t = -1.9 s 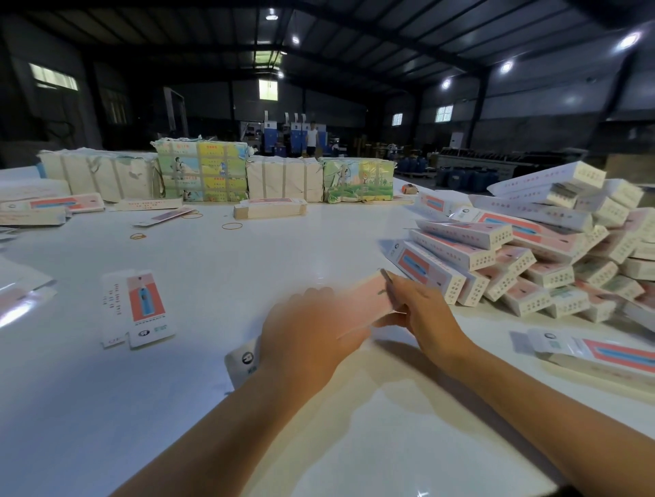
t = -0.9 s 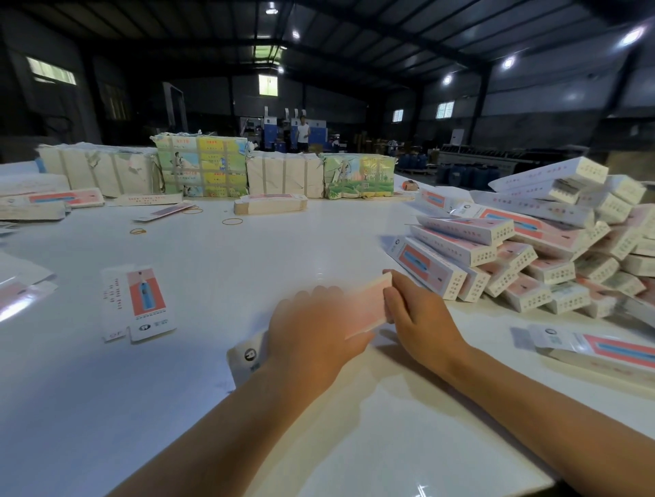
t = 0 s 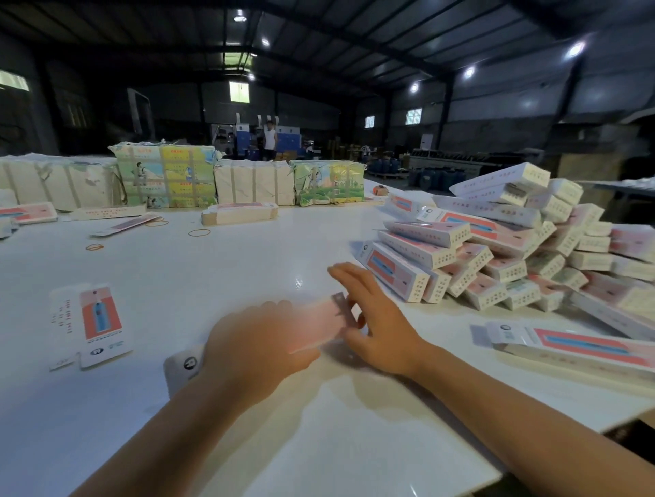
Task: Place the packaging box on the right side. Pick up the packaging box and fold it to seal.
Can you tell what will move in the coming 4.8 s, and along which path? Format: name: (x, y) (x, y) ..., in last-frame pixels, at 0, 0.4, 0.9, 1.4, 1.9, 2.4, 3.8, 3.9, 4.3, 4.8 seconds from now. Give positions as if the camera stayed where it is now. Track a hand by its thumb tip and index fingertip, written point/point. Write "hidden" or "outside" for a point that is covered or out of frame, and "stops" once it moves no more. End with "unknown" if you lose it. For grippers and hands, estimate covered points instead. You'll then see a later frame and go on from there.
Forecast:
pink and white pen box: (274, 336) (302, 265) (426, 210) (422, 214) stops
pink and white pen box: (92, 323) (92, 323) (92, 323) (92, 323) (92, 323) (97, 327) (294, 338) (296, 336) (282, 341) (278, 336)
left hand: (321, 339)/(293, 307) (322, 327)/(302, 296) (334, 358)/(336, 362) (336, 344)/(342, 331) (236, 289)/(231, 287) (120, 316)/(84, 318) (284, 306)/(280, 319) (306, 316)/(291, 296) (328, 347)/(296, 291) (332, 344)/(304, 279)
right hand: (339, 324)/(325, 273) (349, 294)/(344, 260) (451, 216)/(454, 209) (338, 312)/(335, 314) (336, 323)/(333, 328) (339, 328)/(331, 334) (349, 314)/(340, 318) (346, 317)/(341, 317) (343, 316)/(330, 320) (340, 322)/(327, 324)

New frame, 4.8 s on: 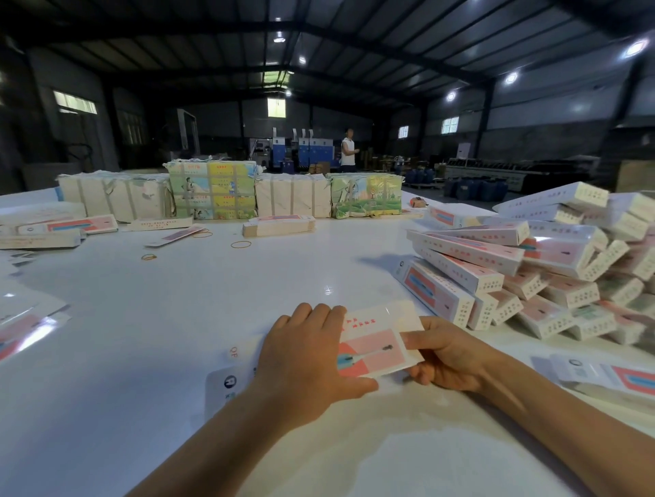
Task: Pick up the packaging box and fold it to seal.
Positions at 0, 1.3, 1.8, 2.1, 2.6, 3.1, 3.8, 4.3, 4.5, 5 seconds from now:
pink and white pen box: (322, 358) (314, 355) (311, 363) (313, 363) (331, 348) (319, 363) (319, 353) (320, 355) (320, 356) (318, 349)
left hand: (379, 370)/(349, 299) (374, 352)/(334, 330) (377, 358)/(336, 330) (378, 357)/(337, 329) (396, 352)/(348, 307) (384, 356)/(342, 322) (382, 356)/(345, 300) (382, 367)/(338, 335) (381, 375)/(339, 335) (377, 336)/(336, 301)
right hand: (388, 348)/(373, 347) (379, 323)/(385, 288) (379, 328)/(371, 330) (382, 326)/(370, 329) (385, 314)/(369, 295) (383, 309)/(366, 334) (386, 319)/(370, 300) (390, 320)/(373, 292) (396, 317)/(378, 288) (374, 318)/(385, 281)

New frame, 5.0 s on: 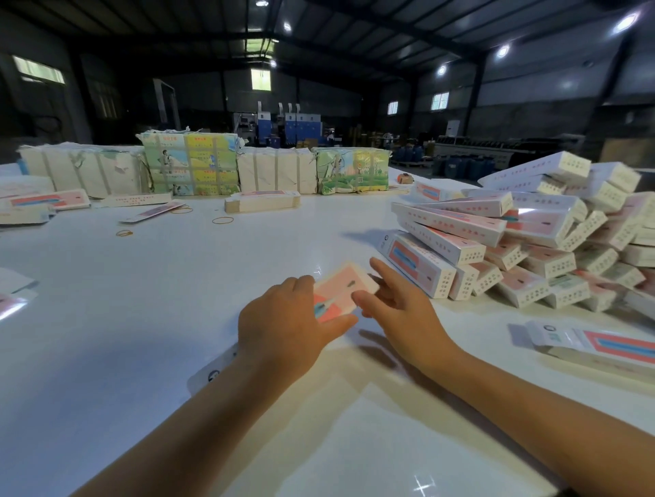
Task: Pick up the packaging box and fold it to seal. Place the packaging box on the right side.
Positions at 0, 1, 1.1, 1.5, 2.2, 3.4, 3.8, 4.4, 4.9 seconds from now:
pink and white pen box: (299, 320) (288, 333) (281, 327) (282, 335) (475, 190) hidden hidden hidden (492, 198)
pink and white pen box: (12, 297) (12, 297) (12, 297) (12, 297) (12, 297) (12, 297) (136, 313) (242, 327) (296, 334)
left hand: (358, 306)/(317, 272) (353, 326)/(314, 295) (351, 325)/(314, 291) (360, 353)/(331, 302) (371, 362)/(370, 363) unknown
right hand: (355, 288)/(366, 251) (352, 310)/(361, 310) (349, 309)/(360, 311) (345, 347)/(331, 284) (508, 184)/(520, 187) unknown

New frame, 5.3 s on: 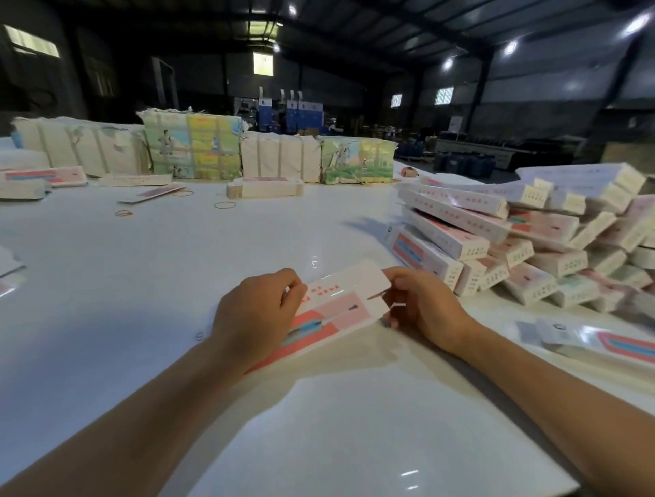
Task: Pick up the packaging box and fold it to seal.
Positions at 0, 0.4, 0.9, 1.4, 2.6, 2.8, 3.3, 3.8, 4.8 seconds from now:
pink and white pen box: (302, 321) (316, 316) (309, 312) (303, 312) (300, 276) (304, 277) (310, 278) (310, 296) (328, 294)
left hand: (296, 277)/(296, 292) (332, 285)/(324, 278) (353, 346)/(332, 272) (348, 334)/(318, 269) (335, 306)/(287, 273) (335, 297)/(289, 275) (345, 303)/(295, 272) (347, 315)/(303, 280) (363, 323)/(322, 279)
right hand: (389, 286)/(372, 290) (379, 302)/(354, 280) (375, 309)/(368, 304) (374, 286)/(368, 287) (393, 262)/(386, 259) (388, 263)/(380, 244) (387, 268)/(384, 239) (379, 275)/(394, 236) (388, 269)/(379, 260)

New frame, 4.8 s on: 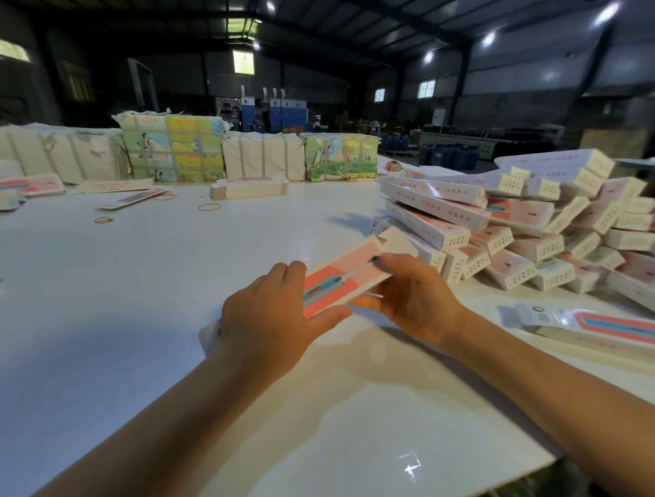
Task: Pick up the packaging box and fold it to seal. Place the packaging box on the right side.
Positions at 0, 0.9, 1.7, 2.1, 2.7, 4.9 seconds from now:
pink and white pen box: (312, 290) (288, 305) (287, 313) (276, 309) (266, 314) hidden
left hand: (348, 317)/(307, 276) (332, 320)/(298, 285) (332, 323)/(297, 293) (330, 308)/(288, 285) (329, 320)/(298, 282) outside
right hand: (370, 262)/(361, 254) (365, 260)/(351, 240) (359, 275)/(355, 240) (348, 275)/(342, 265) (350, 309)/(326, 252) unknown

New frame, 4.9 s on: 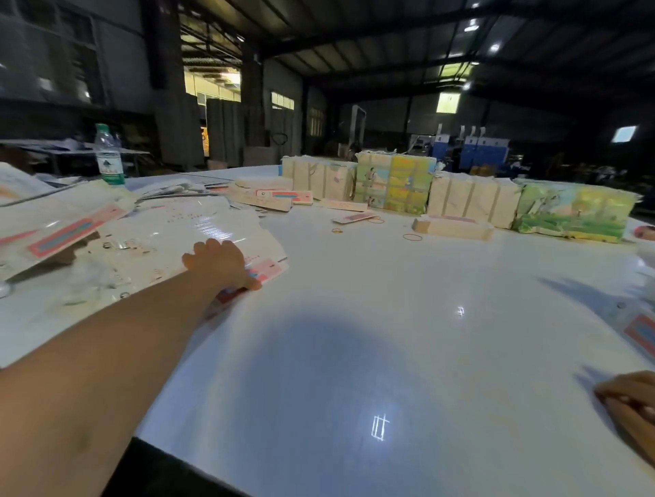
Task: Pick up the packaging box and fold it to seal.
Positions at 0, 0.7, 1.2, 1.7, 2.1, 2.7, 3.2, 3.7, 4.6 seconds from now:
pink and white pen box: (233, 277) (446, 318) (520, 379) (554, 374) (539, 377) (535, 368) (540, 366) (526, 351) (520, 371)
left hand: (263, 285)/(222, 254) (454, 284)/(448, 292) (526, 340)/(507, 354) (654, 450)/(592, 320) (644, 417)/(571, 311) (618, 409)/(566, 309) (629, 408)/(561, 346) (599, 381)/(532, 337) (617, 413)/(551, 350)

